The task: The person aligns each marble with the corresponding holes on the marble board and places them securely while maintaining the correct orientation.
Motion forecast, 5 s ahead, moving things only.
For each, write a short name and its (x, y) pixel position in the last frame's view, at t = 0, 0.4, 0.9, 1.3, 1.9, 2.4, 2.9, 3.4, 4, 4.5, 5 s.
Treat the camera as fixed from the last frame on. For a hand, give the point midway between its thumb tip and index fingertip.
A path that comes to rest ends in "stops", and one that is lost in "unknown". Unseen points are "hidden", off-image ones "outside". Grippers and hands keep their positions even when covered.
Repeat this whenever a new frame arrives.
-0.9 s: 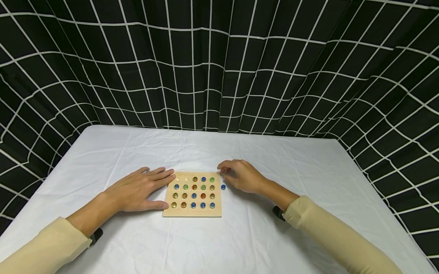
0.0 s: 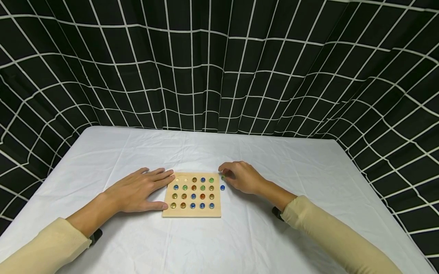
light green glass marble: (222, 178) (222, 178) (221, 177) (216, 173) (202, 174) (190, 177) (186, 179) stops
right hand: (226, 175) (225, 176) (225, 176) (220, 174) (205, 175) (193, 178) (189, 178) (188, 179) (208, 175) (225, 185) (226, 188)

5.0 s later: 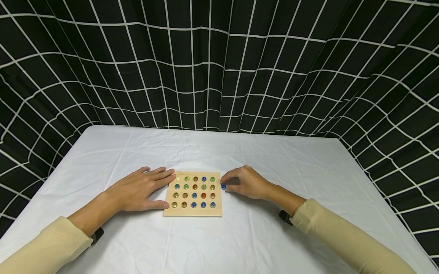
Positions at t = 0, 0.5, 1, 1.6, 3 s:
blue glass marble: (224, 186) (224, 185) (221, 177) (210, 178) hidden
right hand: (227, 188) (227, 186) (225, 177) (212, 179) unknown

